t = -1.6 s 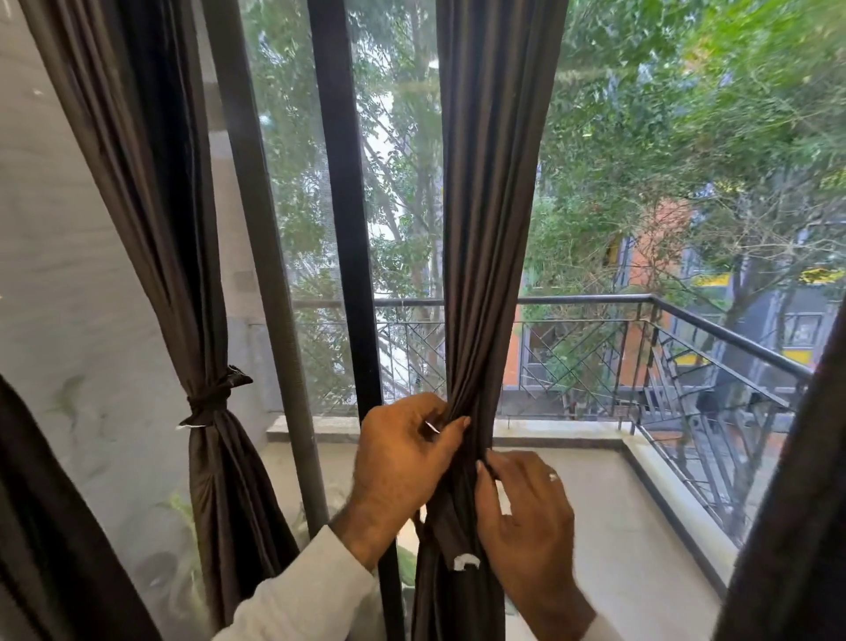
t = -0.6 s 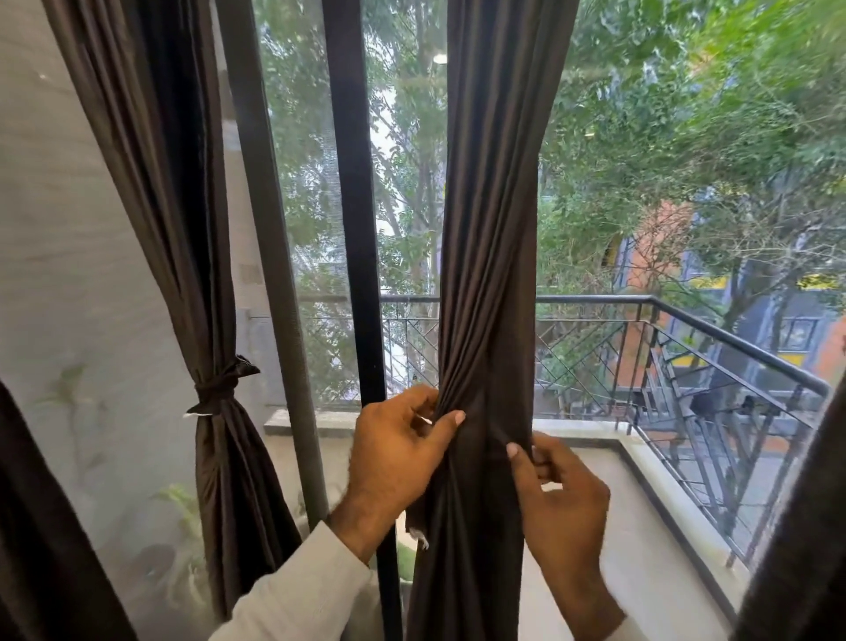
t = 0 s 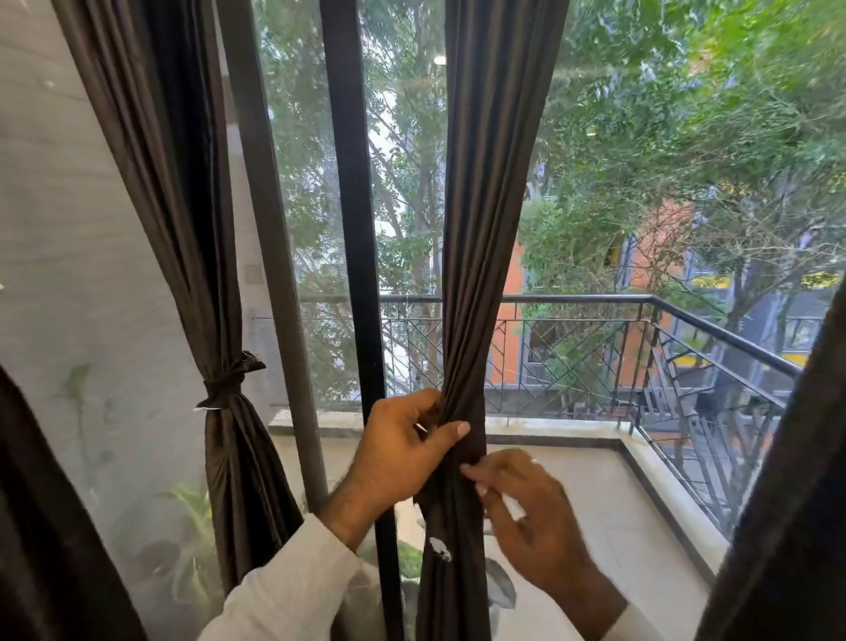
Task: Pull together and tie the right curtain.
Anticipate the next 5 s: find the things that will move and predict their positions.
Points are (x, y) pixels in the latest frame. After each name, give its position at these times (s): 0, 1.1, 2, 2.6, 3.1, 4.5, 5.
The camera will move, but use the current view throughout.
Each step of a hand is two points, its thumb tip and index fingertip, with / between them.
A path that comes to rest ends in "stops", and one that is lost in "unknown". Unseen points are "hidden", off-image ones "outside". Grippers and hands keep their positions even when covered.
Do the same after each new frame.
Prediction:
dark brown curtain: (472, 330) (453, 334) (485, 343) (469, 344) (487, 337) (500, 336) (501, 334)
left hand: (465, 423)/(457, 425) (440, 409)/(452, 381) (455, 466)/(468, 454) (477, 466)/(490, 446) (495, 419)/(500, 410) (496, 474)/(481, 462) (471, 431)/(478, 420)
right hand: (488, 479)/(467, 463) (473, 449)/(465, 445) (507, 468)/(489, 451) (493, 485)/(493, 464) (515, 450)/(532, 412) (515, 421)/(525, 416) (514, 436)/(507, 455)

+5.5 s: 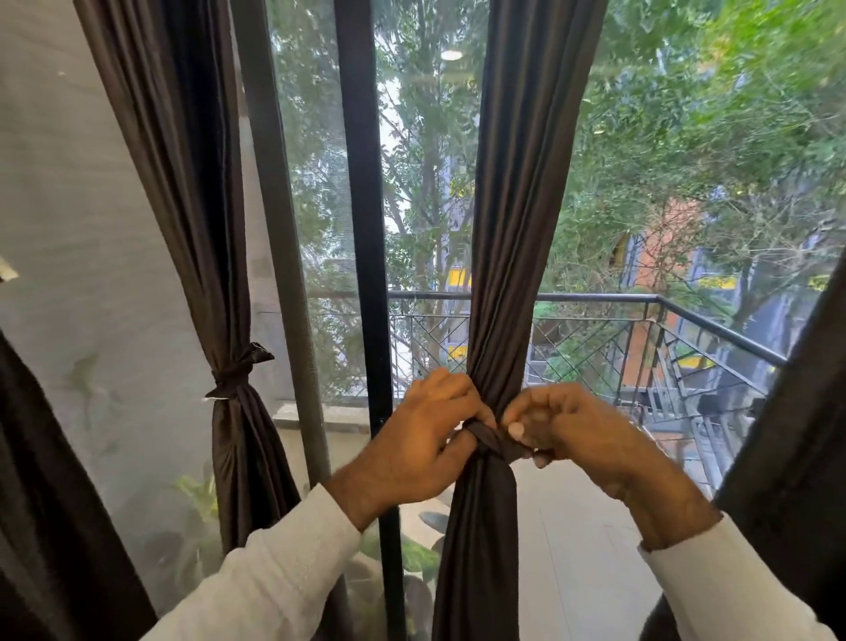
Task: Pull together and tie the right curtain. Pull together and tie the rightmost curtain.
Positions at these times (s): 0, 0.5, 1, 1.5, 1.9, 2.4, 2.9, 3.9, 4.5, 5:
dark brown curtain: (501, 330) (497, 332) (506, 345) (504, 347) (500, 344) outside stops
dark brown curtain: (800, 449) (800, 449) (800, 449) (800, 449) (800, 449) (800, 449) (800, 449) outside outside outside
left hand: (465, 426)/(488, 424) (481, 435)/(487, 414) (462, 452)/(470, 442) (463, 461)/(471, 454) (442, 462)/(450, 461) (471, 351)/(459, 361) (749, 172)/(701, 199) outside outside outside
right hand: (514, 431)/(507, 429) (512, 418)/(530, 391) (526, 421)/(544, 381) (538, 423)/(562, 380) (555, 407)/(586, 366) (558, 332)/(567, 310) outside outside outside outside

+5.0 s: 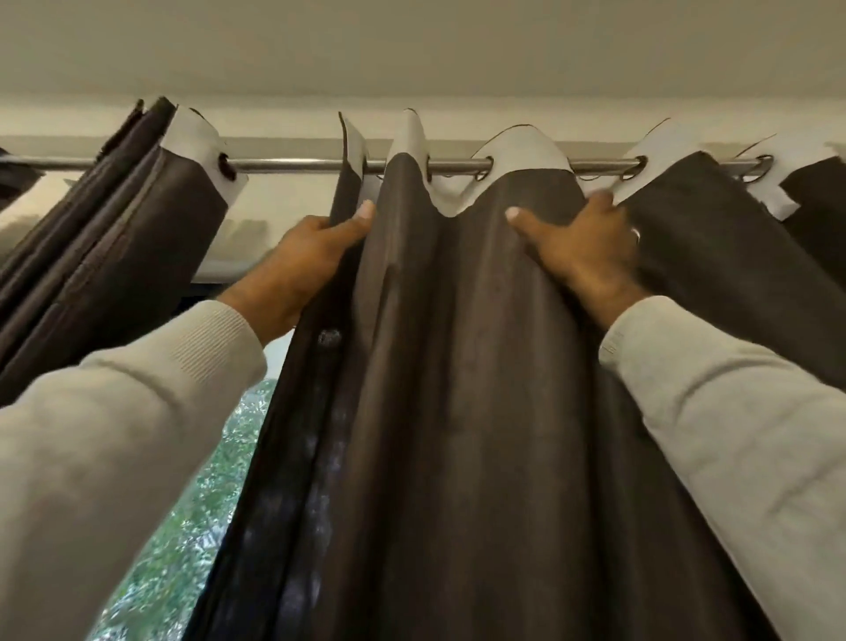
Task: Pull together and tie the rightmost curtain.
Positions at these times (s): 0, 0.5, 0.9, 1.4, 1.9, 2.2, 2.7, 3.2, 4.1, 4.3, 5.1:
dark brown curtain: (489, 370) (499, 376) (470, 385) (424, 349) (412, 346) (410, 351) (402, 389) (427, 442) outside outside outside
left hand: (377, 205)/(377, 241) (396, 170)/(406, 220) (418, 179)/(444, 215) (388, 134)/(434, 182) (386, 154)/(434, 178) (381, 177)/(397, 188) (380, 309)/(379, 308) (416, 393)/(418, 381) outside outside unknown
right hand: (514, 212)/(587, 207) (543, 188)/(551, 192) (463, 264)/(454, 251) (503, 154)/(453, 192) (477, 163)/(436, 189) (497, 180)/(482, 187) (456, 312)/(450, 310) (430, 407)/(427, 395) outside outside unknown

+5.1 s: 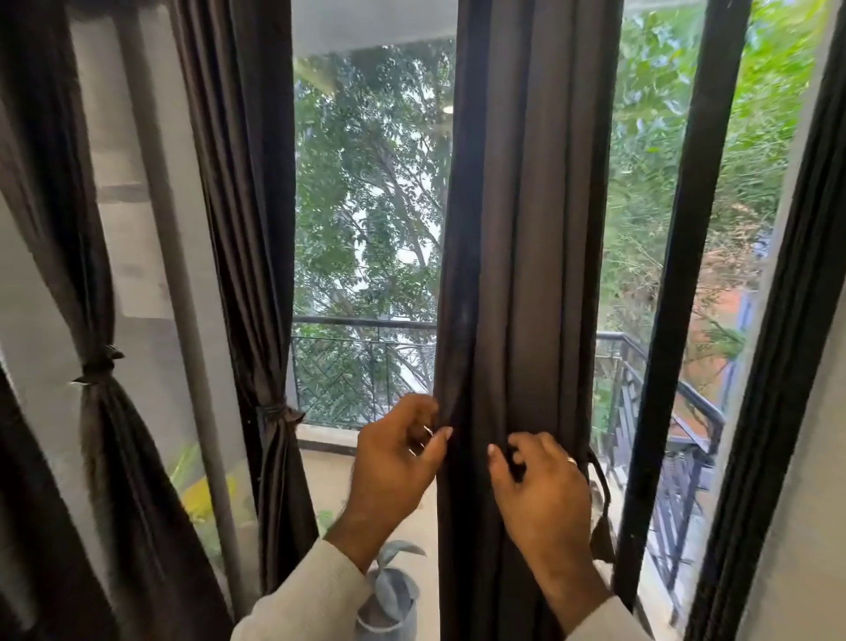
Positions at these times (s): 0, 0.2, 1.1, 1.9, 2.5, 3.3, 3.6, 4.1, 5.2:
dark brown curtain: (518, 324) (509, 315) (508, 341) (535, 363) (512, 362) (523, 364) (512, 366) (494, 364) (497, 361)
left hand: (447, 430)/(439, 412) (431, 421)/(425, 415) (443, 433)/(443, 433) (482, 455)/(476, 453) (448, 443)/(450, 444) (469, 462)/(460, 464) (463, 457)/(459, 463) (462, 456)/(457, 464) (463, 463)/(456, 461)
right hand: (493, 450)/(505, 447) (533, 449)/(534, 452) (493, 469)/(502, 472) (484, 518)/(474, 513) (504, 506)/(493, 506) (486, 519)/(476, 509) (533, 470)/(550, 460) (499, 523)/(495, 509) (519, 447)/(534, 439)

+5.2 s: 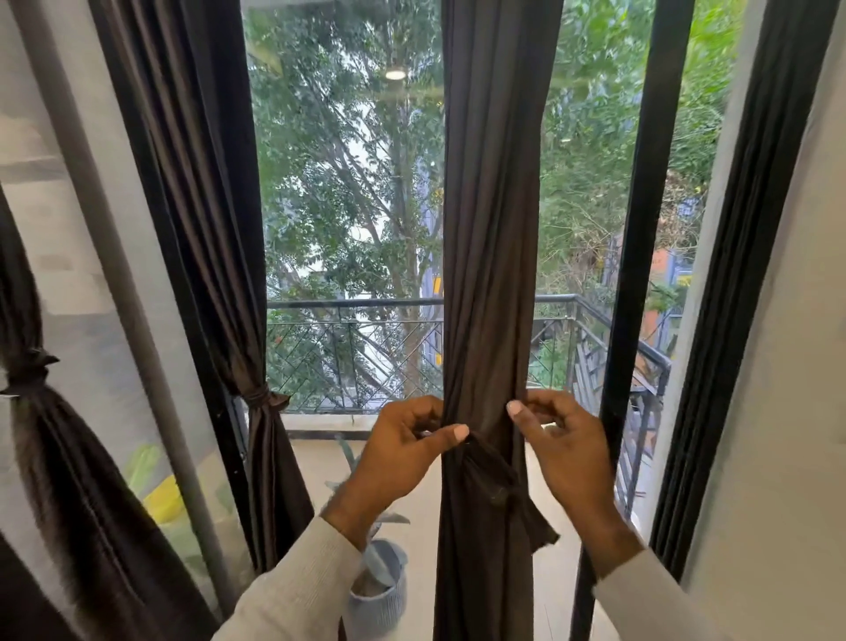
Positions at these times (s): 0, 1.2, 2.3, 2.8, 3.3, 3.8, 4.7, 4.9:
dark brown curtain: (488, 324) (494, 322) (488, 325) (490, 324) (478, 328) (480, 329) (473, 330) (456, 330)
left hand: (464, 425)/(455, 425) (474, 417)/(470, 422) (464, 410)/(460, 410) (489, 412)/(471, 427) (469, 415)/(446, 427) (494, 420)/(470, 410) (469, 420)/(464, 413) (450, 418)/(450, 411)
right hand: (515, 404)/(528, 395) (537, 415)/(551, 385) (520, 421)/(524, 421) (486, 470)/(470, 454) (504, 452)/(504, 458) (492, 483)/(474, 463) (472, 518)/(486, 498) (525, 474)/(525, 481)

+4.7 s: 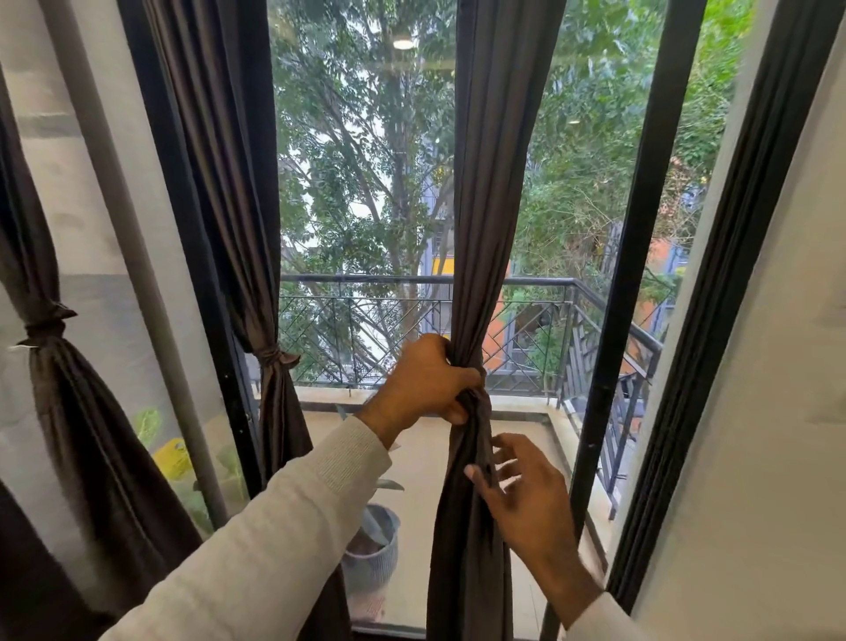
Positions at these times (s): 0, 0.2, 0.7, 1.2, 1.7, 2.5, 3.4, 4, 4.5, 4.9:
dark brown curtain: (477, 297) (462, 297) (473, 298) (463, 299) (471, 298) (479, 298) (477, 304) (479, 301) (480, 301) (497, 299)
left hand: (471, 380)/(466, 374) (453, 378)/(453, 371) (473, 381)/(470, 377) (470, 379)/(469, 379) (472, 385)/(465, 367) (497, 384)/(481, 367) (480, 372)/(464, 348) (483, 369)/(479, 355) (485, 373)/(476, 358) (502, 375)/(494, 361)
right hand: (469, 468)/(483, 450) (520, 430)/(519, 435) (501, 418)/(495, 407) (493, 430)/(497, 428) (510, 417)/(494, 403) (496, 412)/(495, 387) (496, 420)/(497, 406) (476, 426)/(494, 407) (520, 403)/(520, 390) (515, 382)/(509, 367)

